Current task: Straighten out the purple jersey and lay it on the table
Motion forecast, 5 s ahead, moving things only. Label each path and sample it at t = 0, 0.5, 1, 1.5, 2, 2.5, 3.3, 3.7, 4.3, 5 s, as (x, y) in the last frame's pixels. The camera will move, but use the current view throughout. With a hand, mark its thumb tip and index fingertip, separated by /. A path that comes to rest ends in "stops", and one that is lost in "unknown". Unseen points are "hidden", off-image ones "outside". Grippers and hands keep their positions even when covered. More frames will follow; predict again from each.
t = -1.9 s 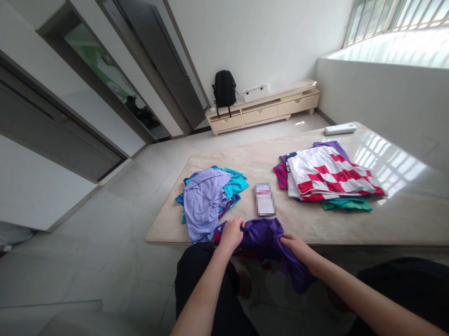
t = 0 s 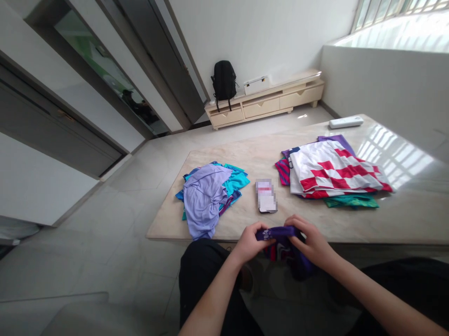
left hand: (276, 242)/(271, 235) (284, 249)/(272, 215) (279, 238)/(279, 235) (277, 240)/(278, 244) (283, 243)/(277, 233) (273, 231)/(277, 243) (258, 237)/(265, 253) (237, 236)/(244, 241) (237, 228)/(238, 231) (236, 224)/(239, 230)
right hand: (289, 234)/(285, 233) (284, 232)/(281, 232) (284, 231)/(281, 230) (283, 235)/(280, 229) (285, 228)/(282, 221) (292, 218)/(292, 216) (303, 234)/(294, 231) (323, 227)/(307, 220) (325, 221)/(312, 213) (316, 230)/(309, 226)

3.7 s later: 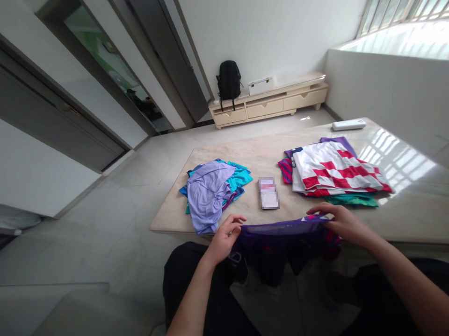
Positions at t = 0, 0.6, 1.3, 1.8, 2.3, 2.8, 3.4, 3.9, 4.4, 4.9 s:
left hand: (242, 226)/(248, 232) (240, 220)/(242, 223) (241, 215)/(242, 222) (242, 217)/(242, 224) (249, 221)/(248, 230) (249, 226)/(248, 234) (267, 230)/(266, 237) (282, 242)/(285, 246) (281, 242)/(283, 246) (287, 251)/(284, 253)
right hand: (324, 223)/(308, 216) (326, 216)/(313, 209) (317, 224)/(310, 221) (311, 215)/(311, 216) (309, 220)/(313, 220) (315, 209)/(320, 215) (298, 247)/(301, 249) (285, 243)/(283, 250) (286, 242)/(284, 250) (287, 260)/(275, 230)

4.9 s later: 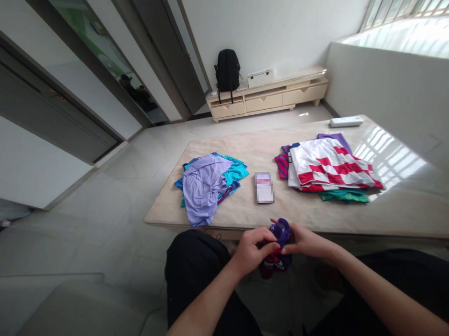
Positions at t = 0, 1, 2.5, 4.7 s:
purple jersey with red pattern: (279, 245) (269, 236) (284, 232) (339, 208)
left hand: (280, 245)/(277, 248) (246, 219)/(253, 225) (276, 233)/(274, 232) (269, 229)/(281, 233)
right hand: (280, 254)/(269, 225) (278, 242)/(276, 236) (288, 226)/(282, 218) (413, 238)/(416, 225)

